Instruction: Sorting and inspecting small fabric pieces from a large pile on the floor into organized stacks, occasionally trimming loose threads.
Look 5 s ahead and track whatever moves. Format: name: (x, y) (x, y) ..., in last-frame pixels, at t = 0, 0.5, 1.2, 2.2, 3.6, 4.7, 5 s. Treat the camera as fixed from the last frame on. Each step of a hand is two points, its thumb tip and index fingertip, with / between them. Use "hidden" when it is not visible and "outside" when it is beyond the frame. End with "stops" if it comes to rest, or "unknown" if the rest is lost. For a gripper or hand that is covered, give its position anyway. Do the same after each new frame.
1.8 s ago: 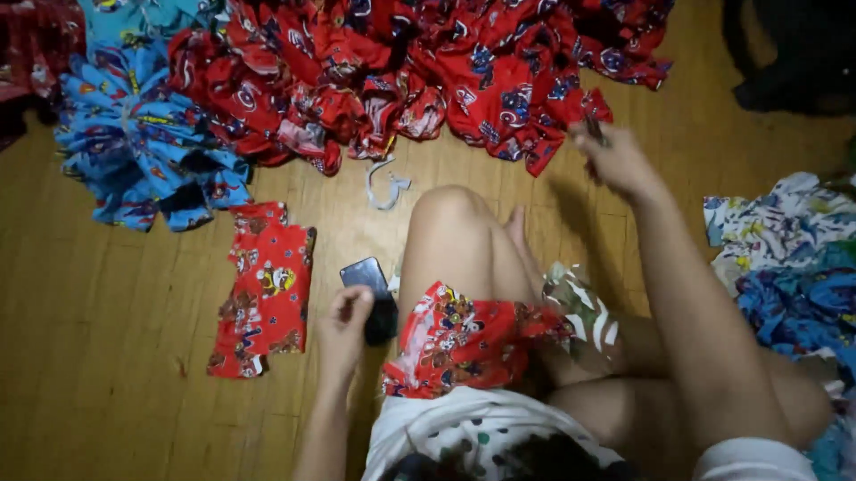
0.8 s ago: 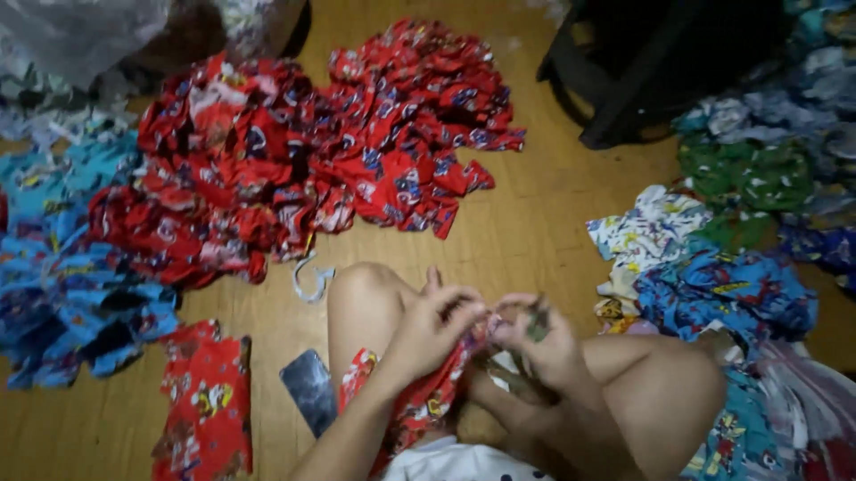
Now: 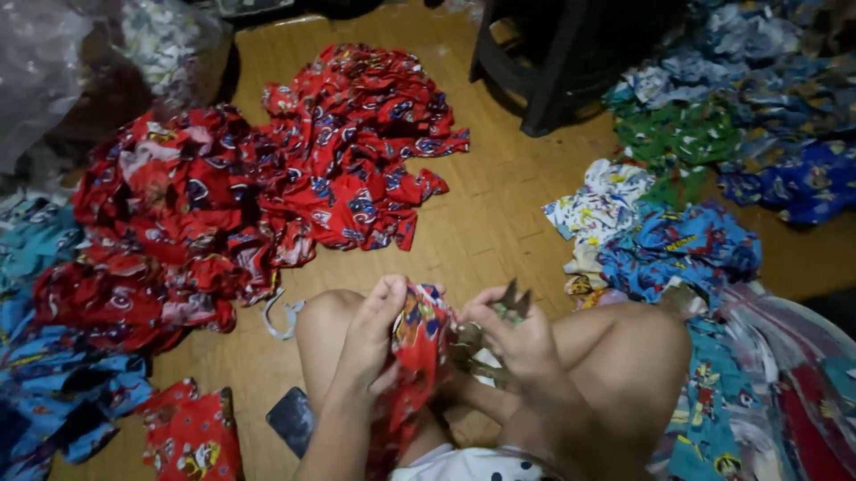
green-handled thread snips: (511, 306) (542, 305) hidden (498, 322) hidden (499, 307) (497, 329)
small red cartoon-print T-shirt: (412, 361) (388, 387) (401, 381) (361, 341) (442, 385) (430, 344) (412, 311)
left hand: (396, 287)/(409, 292) (429, 347)/(428, 333) (423, 339)/(425, 309) (432, 343)/(397, 287) (414, 319)/(452, 341) (449, 322)/(437, 306) (440, 315)/(433, 301)
right hand: (477, 310)/(473, 310) (505, 326)/(509, 316) (469, 355)/(462, 334) (485, 335)/(483, 296) (477, 388)/(458, 300) (482, 324)/(489, 276) (476, 345)/(486, 310)

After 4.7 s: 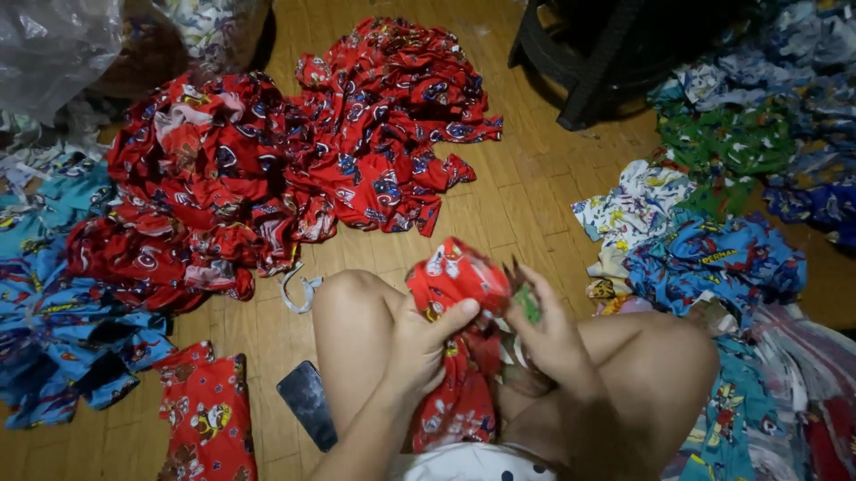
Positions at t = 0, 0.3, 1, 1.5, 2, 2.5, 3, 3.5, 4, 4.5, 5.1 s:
green-handled thread snips: (523, 297) (521, 318) (517, 320) (631, 242) (453, 333) (480, 281) (639, 235) (711, 195) hidden hidden hidden
small red cartoon-print T-shirt: (457, 327) (446, 293) (446, 298) (437, 341) (355, 352) (383, 330) (507, 223) (545, 166) (530, 242) (530, 258) (528, 241)
left hand: (473, 307)/(462, 290) (466, 299)/(459, 284) (471, 311)/(462, 294) (374, 370)/(381, 338) (309, 347)/(294, 327) (313, 387)/(297, 361) (373, 212)/(381, 199) (450, 130)/(470, 113) (442, 238)/(440, 227) (482, 224)/(481, 204) (448, 178)/(446, 162)
right hand: (503, 312)/(515, 264) (498, 333)/(511, 298) (499, 327)/(504, 304) (593, 241)/(594, 245) (430, 342)/(439, 334) (467, 301)/(470, 282) (630, 246)/(627, 235) (688, 184)/(675, 180) (585, 257)/(595, 261) (574, 237)/(569, 225) (522, 184)/(525, 192)

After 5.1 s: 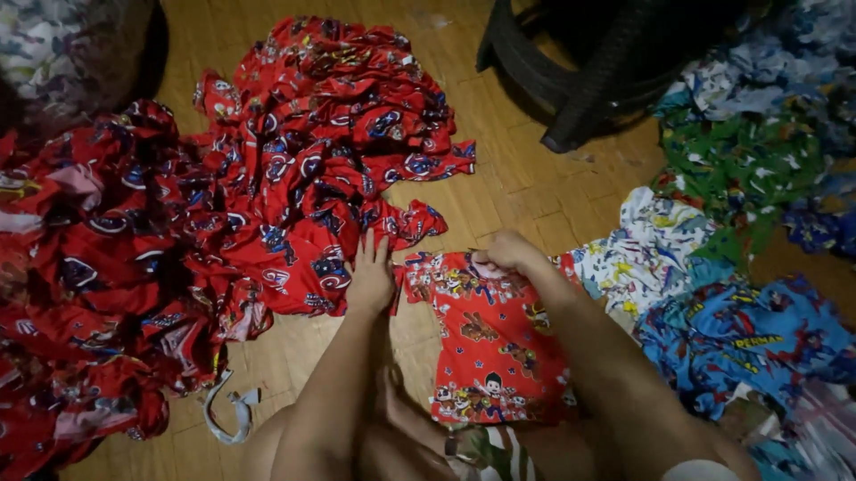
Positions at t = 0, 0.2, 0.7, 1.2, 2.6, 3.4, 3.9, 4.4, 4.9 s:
green-handled thread snips: hidden hidden hidden (555, 249) (550, 245) (583, 317) (490, 384) (445, 444) (454, 447)
small red cartoon-print T-shirt: (495, 337) (493, 333) (474, 326) stops
small red cartoon-print pants: hidden hidden hidden hidden (275, 51) outside outside outside outside
left hand: (389, 263)/(387, 240) (389, 261)/(386, 237) (409, 285)/(400, 252) (364, 247)/(344, 244) (220, 7)/(227, 2) outside outside outside outside
right hand: (483, 258)/(488, 266) (468, 254)/(480, 259) (489, 223)/(501, 238) (545, 252)/(561, 252) (540, 247)/(557, 247) (600, 308)/(584, 316) (481, 393)/(487, 373) (434, 463)/(436, 430) (435, 467)/(441, 430)

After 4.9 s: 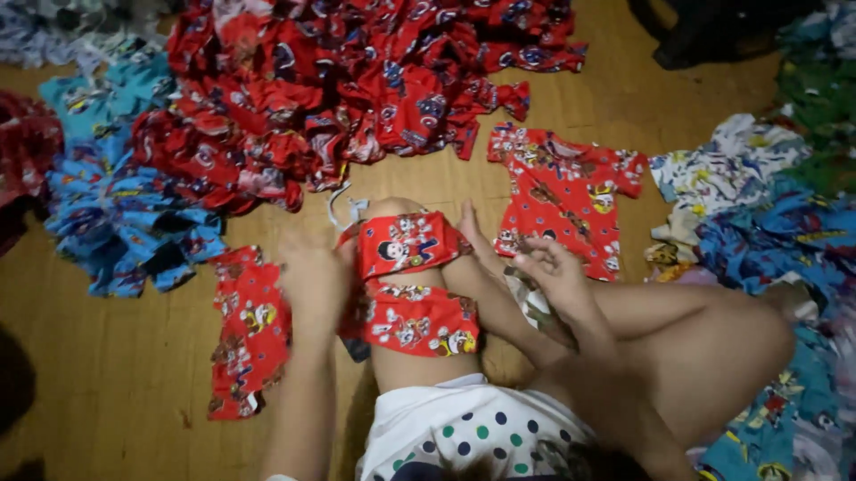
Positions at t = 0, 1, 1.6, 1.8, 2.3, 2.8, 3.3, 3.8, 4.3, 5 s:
green-handled thread snips: (535, 254) (517, 241) (582, 310) (631, 289) (792, 224) (794, 228) outside (837, 144) (742, 148) (424, 350)
small red cartoon-print pants: (405, 283) (428, 283) (528, 316) (552, 238) (584, 213) (598, 250) (601, 248) (613, 181) (570, 127) (392, 278)
left hand: (352, 245)/(318, 230) (439, 291)/(432, 280) (454, 300)/(448, 290) (449, 223)/(455, 210) (513, 204)/(496, 187) (605, 214)/(564, 220) (713, 262)/(580, 232) (600, 133)/(573, 135) (495, 76)/outside (299, 278)/(268, 235)
right hand: (517, 262)/(525, 243) (476, 266)/(469, 213) (620, 313)/(613, 309) (723, 263)/(689, 247) (787, 239)/(767, 228) (755, 251)/(723, 239) (779, 217)/(768, 173) (780, 172)/(788, 156) (661, 141)/(684, 93) (407, 378)/(399, 346)

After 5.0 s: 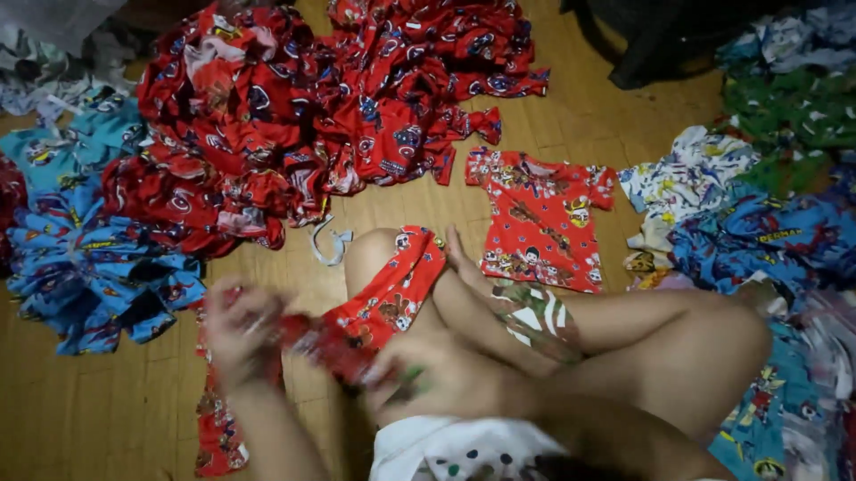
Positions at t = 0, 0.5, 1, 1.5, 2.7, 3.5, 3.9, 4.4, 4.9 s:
green-handled thread snips: (404, 383) (522, 271) (586, 209) hidden (590, 161) hidden hidden (430, 258) (442, 218)
small red cartoon-print T-shirt: (542, 218) (542, 218) (542, 218) (530, 223) (541, 173) (530, 172) (537, 196) (326, 273) (147, 442)
small red cartoon-print pants: (368, 314) (397, 296) (519, 213) (530, 189) hidden hidden hidden hidden hidden
left hand: (273, 324)/(238, 283) (333, 295)/(324, 296) (487, 196)/(474, 182) (489, 240)/(475, 231) (483, 179)/(464, 179) (496, 190)/(470, 183) (490, 199)/(475, 187) (306, 319)/(279, 299) outside
right hand: (389, 415)/(379, 383) (429, 267)/(435, 248) (554, 212)/(566, 209) (567, 273)/(574, 271) (589, 165)/(598, 167) (564, 191)/(580, 200) (552, 223)/(561, 225) (400, 224)/(409, 222) (185, 350)/(216, 309)

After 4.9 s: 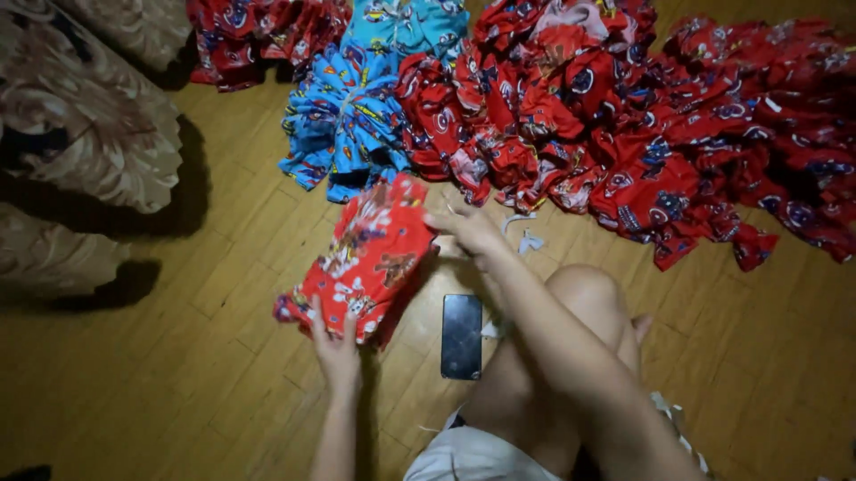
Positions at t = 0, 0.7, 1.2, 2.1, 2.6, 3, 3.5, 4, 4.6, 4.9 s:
green-handled thread snips: (699, 294) (750, 264) outside outside (787, 333) (851, 352) outside outside outside outside
small red cartoon-print T-shirt: (368, 261) (441, 235) stops
red superhero-print garment: hidden (660, 195) (684, 202) outside (799, 202) stops
small red cartoon-print garment: hidden (596, 176) (596, 176) (596, 176) (604, 179) (768, 203) outside outside outside outside
left hand: (354, 316)/(315, 298) (392, 330)/(358, 313) unknown
right hand: (430, 219)/(457, 204) (736, 258)/(728, 255) (703, 213)/(696, 210) outside (766, 329)/(754, 332) (817, 344)/(817, 331) outside outside outside outside

